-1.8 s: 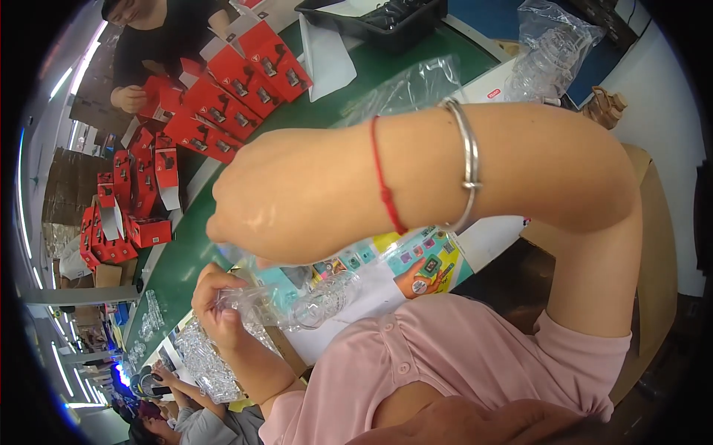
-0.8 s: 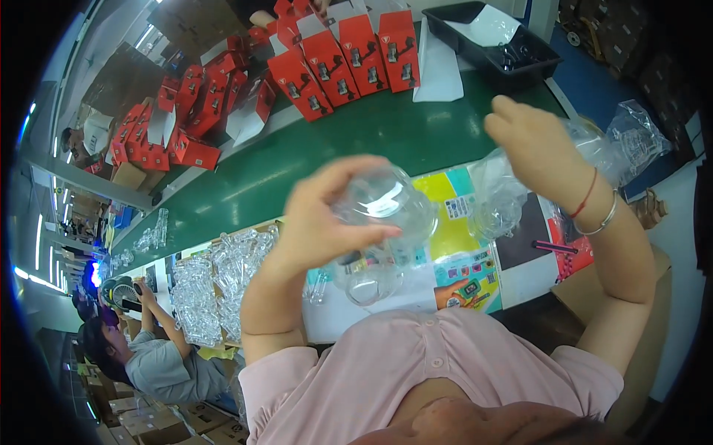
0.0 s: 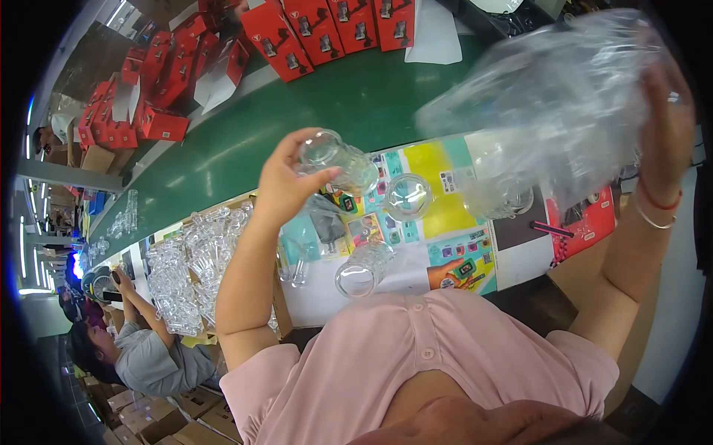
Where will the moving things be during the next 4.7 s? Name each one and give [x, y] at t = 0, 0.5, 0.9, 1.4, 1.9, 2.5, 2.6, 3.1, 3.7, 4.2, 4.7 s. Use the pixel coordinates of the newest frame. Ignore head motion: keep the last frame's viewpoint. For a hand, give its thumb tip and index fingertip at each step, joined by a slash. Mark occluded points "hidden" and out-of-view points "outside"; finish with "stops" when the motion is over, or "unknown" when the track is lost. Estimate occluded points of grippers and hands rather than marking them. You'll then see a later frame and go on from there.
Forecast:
clear glass water pipe: [363, 269] [363, 269] [363, 269] [363, 269] [363, 269] [363, 269] [363, 269] [363, 269] [335, 297] [278, 332] [251, 325]
clear glass water pipe: [338, 164] [353, 180] [355, 179] stops
bunch of clear plastic bags: [551, 106] [575, 98] outside [213, 358] [241, 349] [265, 341] [261, 343] [251, 368] [250, 380] stops
small clear glass stem: [299, 270] [299, 270] [299, 270] [299, 270] [299, 270] [299, 270] [299, 270] [299, 270] [299, 270] [299, 270] [312, 281]
left hand: [331, 173]/[313, 135] [356, 199]/[339, 149] [322, 348]/[220, 195] [209, 373]/[199, 379] [269, 268]/[258, 263] [303, 289]/[296, 282] [291, 306]/[284, 299] [286, 339]/[280, 333] [299, 352]/[261, 336] [298, 366]/[294, 324] [265, 356]/[262, 320]
right hand: [614, 64]/[617, 51] [665, 86]/[664, 75] [286, 415]/[244, 388] [372, 315]/[326, 219] [403, 338]/[396, 295] [396, 305]/[413, 278] [382, 315]/[389, 304] [365, 295]/[394, 269] [336, 305]/[337, 261] [325, 261]/[305, 254] [329, 276]/[315, 269]

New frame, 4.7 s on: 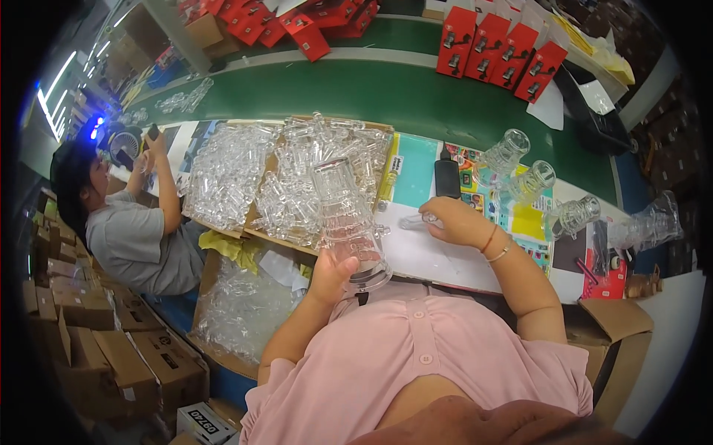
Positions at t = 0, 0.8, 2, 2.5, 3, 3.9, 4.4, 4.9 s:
clear glass water pipe: [350, 225] [416, 210] [383, 288] [388, 311] [417, 245] [421, 320] [416, 329] [362, 306]
small clear glass stem: [418, 221] [465, 241] hidden hidden hidden hidden hidden hidden
left hand: [355, 261]/[358, 229] [423, 263]/[398, 198] [408, 276]/[413, 246] [420, 228]/[432, 220] [414, 269]/[421, 222] [413, 305]/[437, 272] [430, 312]/[464, 293] [347, 268]/[375, 264]
right hand: [433, 225]/[425, 212] [475, 236]/[463, 210] [464, 284]/[414, 270] [463, 322]/[423, 303] [453, 222]/[424, 219] [459, 342]/[429, 297] [456, 356]/[403, 304] [416, 311]/[378, 287]

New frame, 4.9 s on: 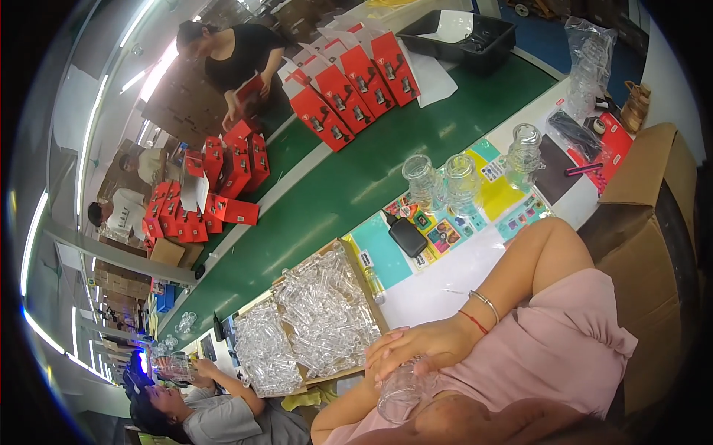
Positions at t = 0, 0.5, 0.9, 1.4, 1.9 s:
clear glass water pipe: [405, 389] [355, 348] [316, 339] [334, 356] [319, 358]
left hand: [383, 367]/[403, 347] [369, 364]/[365, 336] [333, 385]/[304, 357] [327, 373]/[336, 347] [316, 374]/[319, 350]
right hand: [420, 383]/[385, 383] [347, 327]/[338, 331] [359, 368]/[332, 327] [372, 295]/[366, 284] [398, 286]/[390, 276]

